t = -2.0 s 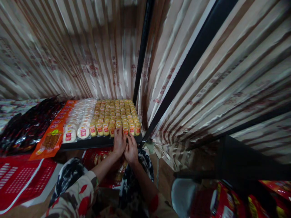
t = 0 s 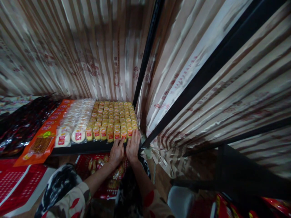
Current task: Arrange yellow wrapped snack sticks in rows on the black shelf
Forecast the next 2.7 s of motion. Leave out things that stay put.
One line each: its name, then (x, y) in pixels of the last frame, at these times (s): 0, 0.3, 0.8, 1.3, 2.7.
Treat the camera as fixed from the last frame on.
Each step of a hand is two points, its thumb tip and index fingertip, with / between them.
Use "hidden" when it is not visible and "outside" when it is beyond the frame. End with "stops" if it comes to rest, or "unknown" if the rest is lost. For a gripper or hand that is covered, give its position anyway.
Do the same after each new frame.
left hand: (121, 146)/(125, 139) (121, 146)/(125, 138) (122, 144)/(125, 136) (121, 146)/(125, 137) (117, 142)/(121, 134)
right hand: (131, 140)/(134, 131) (130, 139)/(134, 130) (129, 138)/(133, 129) (133, 138)/(133, 129) (125, 132)/(134, 125)

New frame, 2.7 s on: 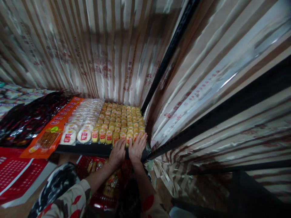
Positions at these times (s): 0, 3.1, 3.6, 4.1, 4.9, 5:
right hand: (131, 139)/(141, 133) (132, 163)/(133, 160) (136, 173)/(135, 169) (103, 176)/(102, 169) (93, 153)/(96, 152) (92, 150)/(96, 149)

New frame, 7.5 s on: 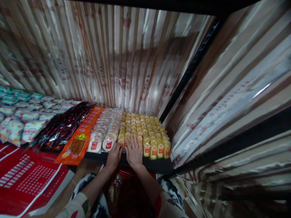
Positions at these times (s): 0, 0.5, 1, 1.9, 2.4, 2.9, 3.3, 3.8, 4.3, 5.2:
yellow wrapped snack with red label: (121, 140) (121, 141) (126, 143) stops
left hand: (121, 148)/(123, 147) (122, 149)/(123, 147) (124, 149)/(123, 141) (133, 144)/(131, 135) (134, 143)/(132, 134) stops
right hand: (126, 147)/(126, 138) (131, 148)/(129, 139) (136, 156)/(135, 145) (124, 124)/(124, 119) (124, 124)/(124, 120) (123, 119)/(124, 116) (123, 120)/(123, 117) (124, 117)/(125, 113) stops

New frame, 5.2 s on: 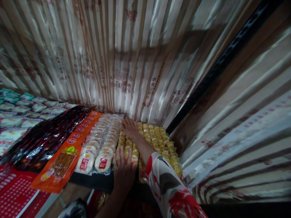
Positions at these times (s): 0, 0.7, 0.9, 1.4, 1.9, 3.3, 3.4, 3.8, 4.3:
left hand: (135, 162)/(131, 150) (133, 162)/(130, 149) (133, 162)/(131, 150) (133, 164)/(129, 150) (133, 165)/(130, 151) (150, 138)/(144, 130) (150, 136)/(143, 128) (149, 135)/(142, 128) (149, 133)/(144, 126)
right hand: (123, 126)/(125, 120) (125, 128)/(129, 123) (125, 127)/(128, 123) (149, 175)/(147, 160) unknown

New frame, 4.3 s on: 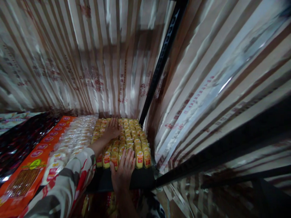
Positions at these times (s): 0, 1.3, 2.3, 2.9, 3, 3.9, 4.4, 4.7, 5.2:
left hand: (122, 127)/(119, 121) (132, 139)/(135, 136) (132, 151)/(133, 145) (132, 152)/(135, 145) (132, 152)/(135, 145) (130, 159)/(132, 149) (129, 159)/(131, 150) (129, 157)/(131, 148) (140, 148)/(140, 141)
right hand: (111, 162)/(125, 150) (112, 163)/(125, 151) (136, 160)/(149, 154) (138, 155)/(150, 149) (138, 155)/(150, 149) (143, 162)/(150, 154) (142, 158)/(148, 153) (138, 157)/(151, 152) (135, 157)/(147, 150)

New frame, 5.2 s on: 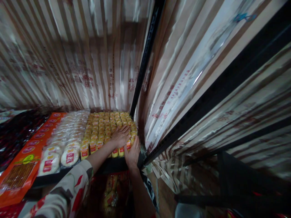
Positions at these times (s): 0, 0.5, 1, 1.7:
left hand: (130, 135)/(131, 130) (132, 136)/(132, 130) (129, 151)/(134, 146) (134, 159)/(138, 152)
right hand: (126, 144)/(136, 136) (127, 145)/(136, 137) (140, 145)/(141, 139) (139, 137)/(139, 134)

